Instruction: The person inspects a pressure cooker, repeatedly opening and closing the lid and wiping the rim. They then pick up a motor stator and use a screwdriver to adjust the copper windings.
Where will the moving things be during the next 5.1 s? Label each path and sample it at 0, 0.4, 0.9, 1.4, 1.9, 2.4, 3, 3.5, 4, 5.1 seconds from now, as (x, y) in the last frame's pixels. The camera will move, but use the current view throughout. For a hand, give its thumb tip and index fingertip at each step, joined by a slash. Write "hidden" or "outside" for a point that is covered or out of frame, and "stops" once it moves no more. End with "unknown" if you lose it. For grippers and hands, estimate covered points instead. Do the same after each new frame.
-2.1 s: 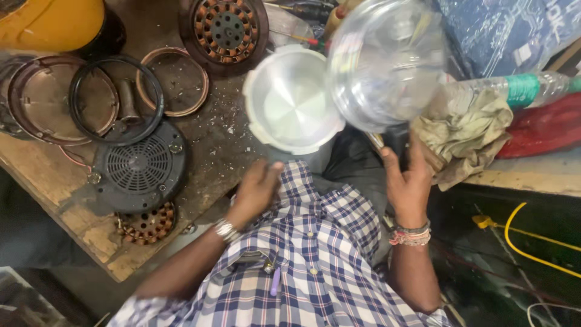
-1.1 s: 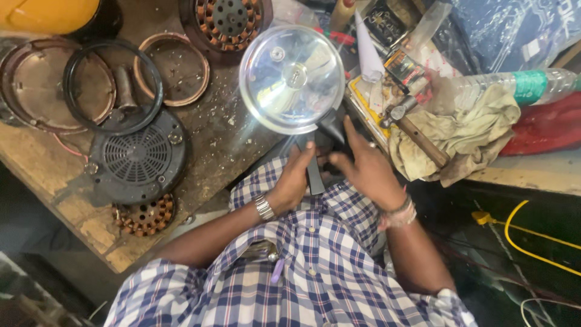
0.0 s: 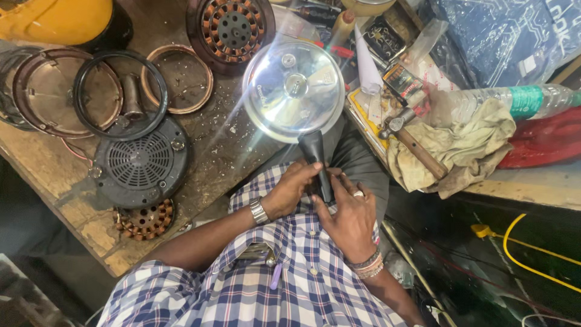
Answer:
aluminium pressure cooker pot: (293, 94) (291, 95) (292, 95) (293, 95) (295, 94) (299, 86) (322, 114) (315, 105) (304, 90) (344, 17)
pressure cooker lid with black handle: (294, 90) (291, 91) (292, 91) (293, 90) (295, 89) (304, 83) (357, 74) (350, 74) (344, 87) (384, 61)
left hand: (318, 166)/(329, 168) (315, 161)/(335, 170) (316, 162)/(335, 171) (316, 163)/(334, 171) (318, 164)/(333, 170) (324, 158)/(327, 146) (311, 169)/(310, 158) (312, 162)/(309, 153) (310, 159)/(302, 150) (342, 126)/(334, 127)
right hand: (314, 198)/(332, 175) (313, 198)/(329, 181) (315, 198)/(330, 184) (315, 199)/(330, 184) (309, 207)/(328, 187) (357, 188)/(363, 180) (386, 124)/(374, 127) (375, 112)/(358, 98) (362, 127)/(348, 108) (327, 136)/(325, 127)

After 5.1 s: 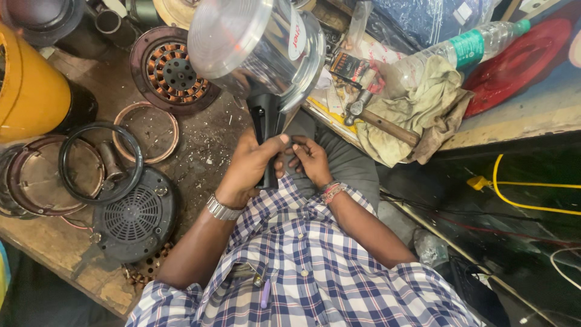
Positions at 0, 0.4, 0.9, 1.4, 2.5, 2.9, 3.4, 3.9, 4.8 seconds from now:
aluminium pressure cooker pot: (250, 44) (250, 43) (252, 47) (250, 48) (249, 48) (244, 46) (265, 55) stops
pressure cooker lid with black handle: (300, 68) (300, 67) (307, 71) (302, 70) (303, 70) (299, 71) (260, 92) stops
ball-peen hammer with wooden handle: (381, 124) (381, 124) (381, 124) (381, 124) (381, 124) (381, 124) (381, 124) (381, 114) (342, 166)
left hand: (286, 137)/(280, 140) (284, 139)/(280, 140) (274, 144)/(272, 141) (275, 145)/(271, 142) (276, 146)/(273, 144) (280, 147)/(273, 145) (280, 150)/(259, 131) (283, 148)/(266, 125) (279, 153)/(258, 130)
right hand: (296, 147)/(293, 138) (295, 147)/(293, 139) (296, 146)/(293, 139) (296, 146)/(293, 139) (296, 146)/(293, 139) (295, 147)/(292, 139) (354, 132)/(360, 120) (377, 122)/(383, 112) (350, 163)/(341, 145)

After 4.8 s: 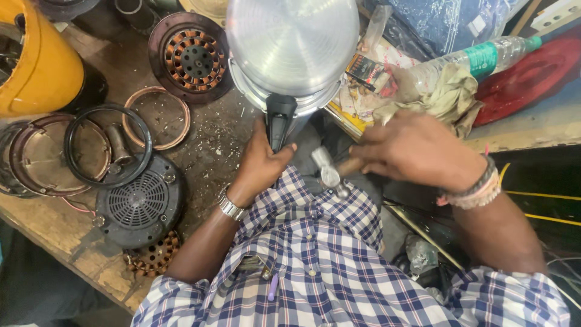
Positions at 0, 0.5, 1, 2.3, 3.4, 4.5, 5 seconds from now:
aluminium pressure cooker pot: (290, 47) (296, 51) (255, 94) (255, 111) (256, 109) (256, 114) (249, 115)
pressure cooker lid with black handle: (283, 84) (280, 86) (270, 88) (247, 106) (251, 104) (251, 96) (277, 76)
ball-peen hammer with wooden handle: (356, 164) (353, 157) (397, 118) (398, 127) stops
left hand: (292, 146)/(273, 121) (294, 150)/(268, 114) (287, 188)/(302, 163) (288, 182)/(297, 167) (275, 187)/(289, 173) (284, 187)/(291, 177) (286, 190)/(293, 179)
right hand: (366, 162)/(358, 143) (365, 161)/(360, 142) (386, 125)/(390, 109) (289, 188)/(301, 178) (317, 166)/(327, 153) (317, 161)/(316, 143) (312, 159)/(314, 159)

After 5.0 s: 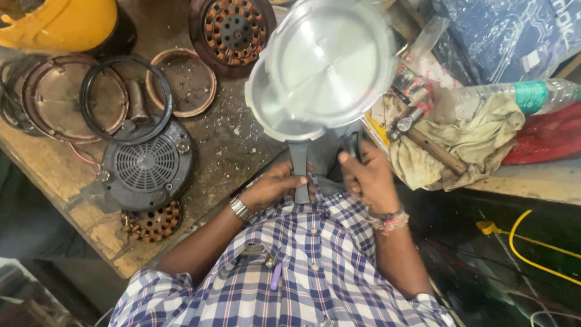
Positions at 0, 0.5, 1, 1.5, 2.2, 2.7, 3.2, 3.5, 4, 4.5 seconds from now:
pressure cooker lid with black handle: (330, 62) (288, 82) (295, 77) stops
left hand: (305, 179)/(313, 170) (295, 187)/(281, 186) (286, 38)/(276, 28) (293, 35)/(284, 30) (261, 42)/(266, 29) (279, 31)/(261, 35) (261, 45)/(264, 32) (264, 53)/(267, 22) (327, 109)/(328, 71) (305, 156)/(311, 123)
right hand: (342, 156)/(343, 156) (339, 159)/(328, 154) (346, 156)/(337, 157) stops

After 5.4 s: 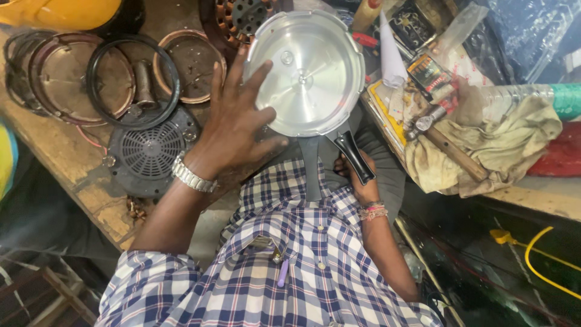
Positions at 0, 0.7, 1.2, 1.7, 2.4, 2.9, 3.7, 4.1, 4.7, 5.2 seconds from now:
pressure cooker lid with black handle: (303, 74) (303, 74) (303, 74) (303, 74) (309, 79) (313, 75) (314, 76) stops
left hand: (283, 144)/(262, 129) (312, 148)/(289, 131) (339, 152)/(335, 123) (329, 146)/(322, 132) (320, 142)/(320, 129) (319, 138)/(316, 131) (329, 128)/(316, 122) (345, 120)/(322, 115) (324, 131)/(318, 122) (335, 126)/(324, 117)
right hand: (344, 156)/(342, 155) (345, 157)/(344, 157) (347, 158)/(345, 156) (345, 159)/(344, 157) (340, 161)/(355, 142) (333, 149)/(348, 130) (333, 149)/(346, 131) (332, 151)/(347, 132) stops

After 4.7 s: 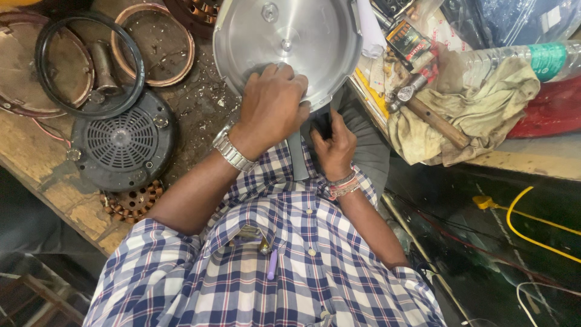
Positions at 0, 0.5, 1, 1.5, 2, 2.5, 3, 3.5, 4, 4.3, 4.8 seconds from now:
pressure cooker lid with black handle: (287, 44) (291, 42) (291, 40) (288, 40) (286, 42) (293, 37) (318, 32) (329, 58) (328, 67) stops
left hand: (304, 106)/(297, 96) (316, 100)/(303, 91) (311, 101)/(304, 92) (301, 101)/(302, 93) (305, 103)/(297, 95) (323, 91)/(313, 84) (298, 90)/(295, 46) (307, 123)/(273, 73) (313, 142)/(274, 99) (317, 142)/(283, 98) (315, 139)/(277, 92)
right hand: (314, 127)/(330, 105) (315, 127)/(332, 107) (316, 126)/(332, 106) (316, 126)/(331, 107) (318, 126)/(332, 105) (318, 126)/(333, 106) (348, 104)/(367, 81) (357, 112)/(387, 75) (346, 123)/(359, 74) (339, 124)/(348, 77) (378, 97)/(359, 66)

